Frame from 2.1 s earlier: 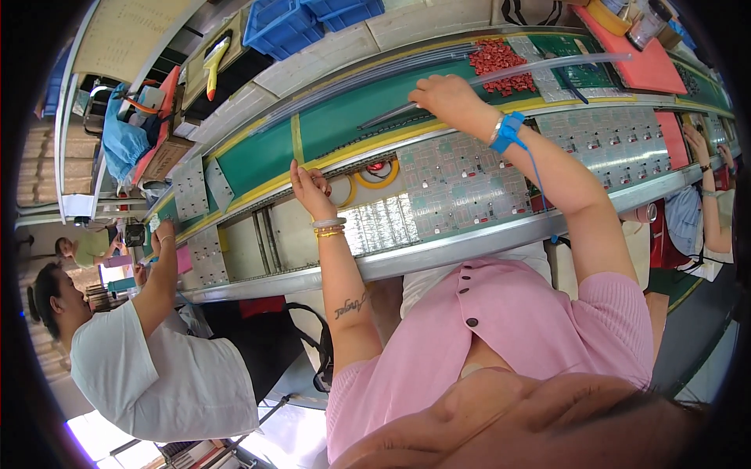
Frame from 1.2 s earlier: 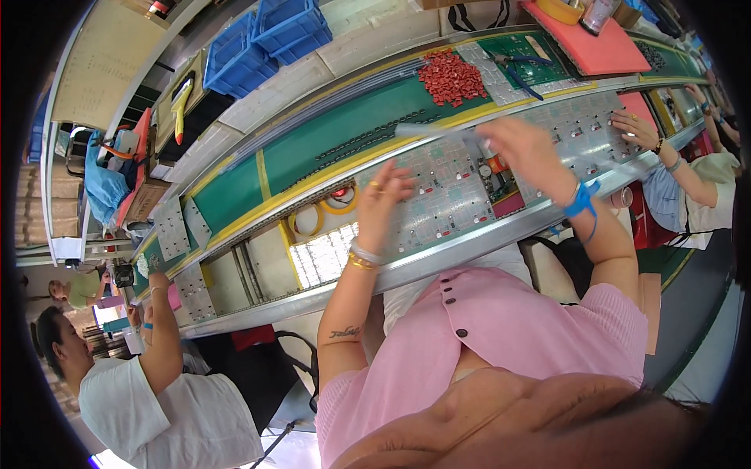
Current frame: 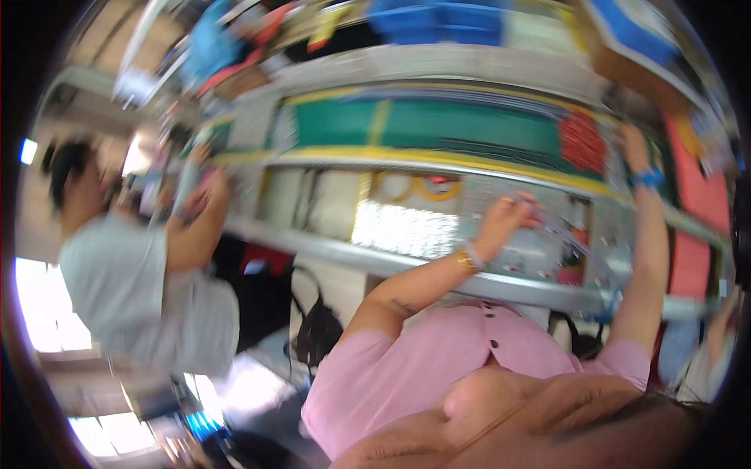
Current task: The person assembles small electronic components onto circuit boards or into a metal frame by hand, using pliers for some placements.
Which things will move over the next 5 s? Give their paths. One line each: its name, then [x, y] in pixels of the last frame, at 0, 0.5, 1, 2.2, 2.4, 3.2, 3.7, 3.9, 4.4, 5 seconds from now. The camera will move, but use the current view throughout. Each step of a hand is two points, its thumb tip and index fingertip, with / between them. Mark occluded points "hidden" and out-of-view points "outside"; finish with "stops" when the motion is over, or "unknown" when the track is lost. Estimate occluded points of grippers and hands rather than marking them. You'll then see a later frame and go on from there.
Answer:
long clear plastic tube: [569, 238] [573, 265] [555, 291] [553, 291] [553, 291] [535, 252] hidden hidden hidden hidden
left hand: [527, 205]/[534, 200] [541, 218]/[549, 214] [546, 253]/[554, 252] [547, 260]/[555, 259] [547, 262]/[555, 262] [495, 196]/[503, 186] [384, 100]/[402, 80] [416, 121]/[429, 111] [413, 121]/[425, 115] [422, 124]/[434, 119]
right hand: [621, 138]/[620, 133] [596, 155]/[592, 151] [553, 226]/[553, 224] [550, 221]/[535, 229] [552, 224]/[536, 233] [565, 251]/[547, 220] unknown

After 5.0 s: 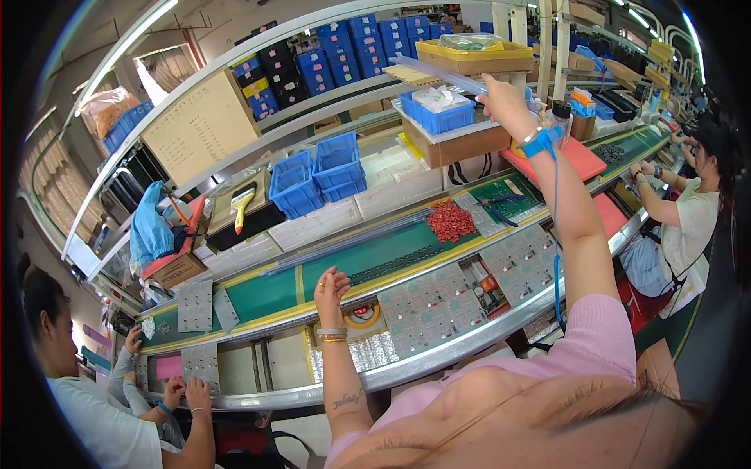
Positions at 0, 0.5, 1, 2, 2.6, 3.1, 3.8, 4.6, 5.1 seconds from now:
left hand: [328, 274]/[335, 268] [331, 292]/[329, 290] [308, 309]/[306, 303] [374, 323]/[382, 316] [397, 318]/[408, 313] [399, 318]/[412, 312] [304, 306]/[301, 301] [310, 303]/[308, 301] [369, 325]/[374, 322]
right hand: [477, 103]/[482, 80] [496, 240]/[504, 238] [492, 312]/[492, 311] [457, 244]/[460, 238] [464, 244]/[464, 242] [464, 248]/[463, 244] [410, 311]/[410, 308] [427, 293]/[423, 288] [450, 243]/[451, 240]

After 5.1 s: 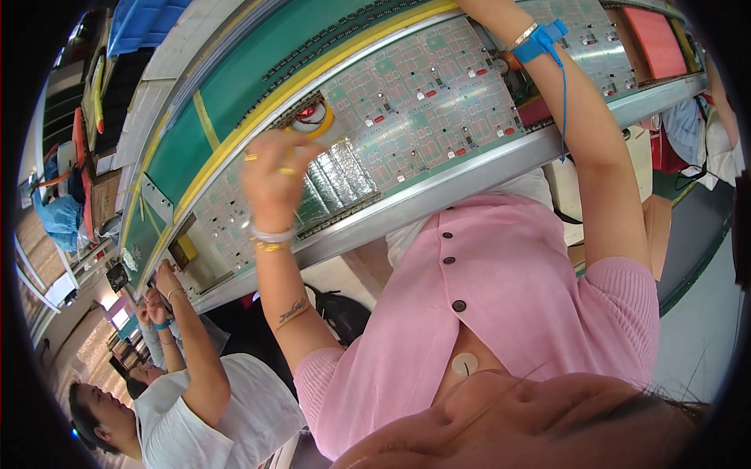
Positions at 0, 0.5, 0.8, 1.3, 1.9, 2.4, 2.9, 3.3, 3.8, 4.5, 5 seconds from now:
gray-green circuit board panel: [228, 217] [228, 217] [228, 217] [228, 217] [242, 220] [277, 191] [305, 162] [327, 163] stops
gray-green circuit board panel: [417, 108] [417, 108] [417, 108] [417, 108] [417, 108] [417, 108] [442, 93] [457, 89] stops
left hand: [315, 155]/[319, 149] [402, 173]/[411, 168] [398, 178]/[412, 169] [399, 177]/[417, 166] [235, 212]/[214, 207] [284, 208]/[253, 200] [334, 192]/[302, 171] [231, 150]/[224, 144] [235, 144]/[230, 139] [359, 122]/[374, 113] [361, 123]/[376, 113]
right hand: outside [434, 3]/outside [431, 7]/outside [433, 6]/outside [414, 174]/[408, 169] [422, 168]/[416, 163] outside outside [421, 48]/[420, 39] stops

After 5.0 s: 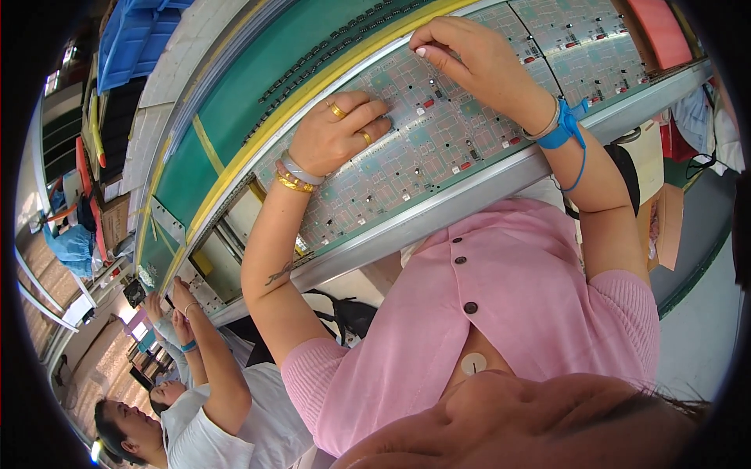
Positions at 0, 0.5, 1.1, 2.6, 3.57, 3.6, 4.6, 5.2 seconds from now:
gray-green circuit board panel: [346, 171] [346, 171] [346, 171] [346, 171] [346, 171] [346, 171] [338, 167] [376, 145]
left hand: [370, 134]/[384, 123] [372, 134]/[383, 126] [245, 147]/[238, 141] [405, 194]/[423, 181] [251, 139]/[244, 135] [243, 140]/[236, 136] [287, 212]/[285, 206] [350, 171]/[348, 164]
right hand: [427, 53]/[422, 42] [422, 63]/[417, 54] [390, 125]/[383, 123] [432, 5]/[435, 1] [433, 168]/[432, 165] [433, 174]/[432, 170] [418, 137]/[387, 126] outside

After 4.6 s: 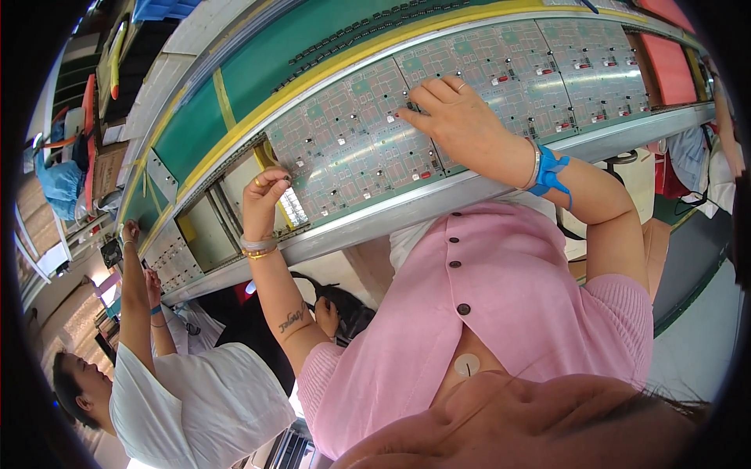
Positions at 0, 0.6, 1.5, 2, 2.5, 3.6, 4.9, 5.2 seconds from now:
gray-green circuit board panel: [352, 141] [398, 121] stops
left hand: [287, 185]/[286, 178] [361, 149]/[362, 141] [409, 105]/[421, 102] [406, 114]/[423, 104] [269, 100]/[265, 93] [404, 174]/[421, 166] [433, 166]/[443, 158] [424, 172]/[436, 161]
right hand: [432, 127]/[405, 111] outside [473, 10]/[470, 2] [460, 25]/[457, 18] [429, 103]/[428, 100] outside outside [468, 18]/[467, 14]

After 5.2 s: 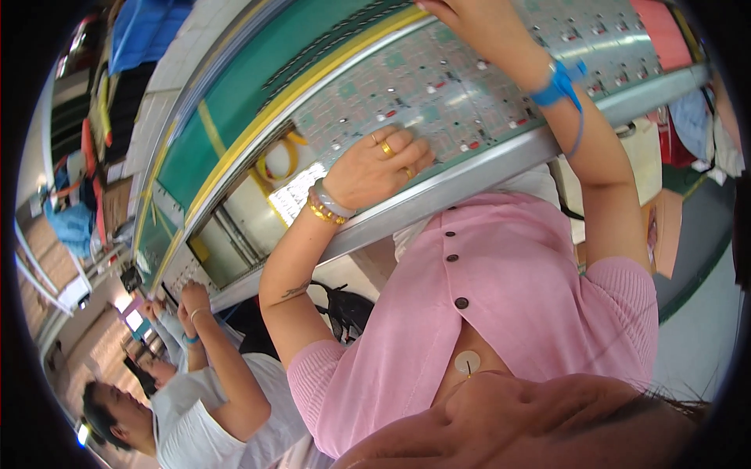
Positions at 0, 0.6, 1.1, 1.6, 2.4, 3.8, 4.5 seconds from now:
gray-green circuit board panel: [381, 108] [381, 108] [384, 115] [418, 103] stops
left hand: [410, 172]/[421, 159] [258, 113]/[255, 108] [314, 175]/[313, 168] [386, 161]/[387, 150] [375, 110]/[390, 103] [252, 114]/[245, 110] [266, 105]/[261, 103]
right hand: [429, 9]/[428, 5] [431, 161]/[426, 156] [436, 147]/[429, 142] outside outside [395, 104]/[394, 96] [398, 108]/[394, 104]

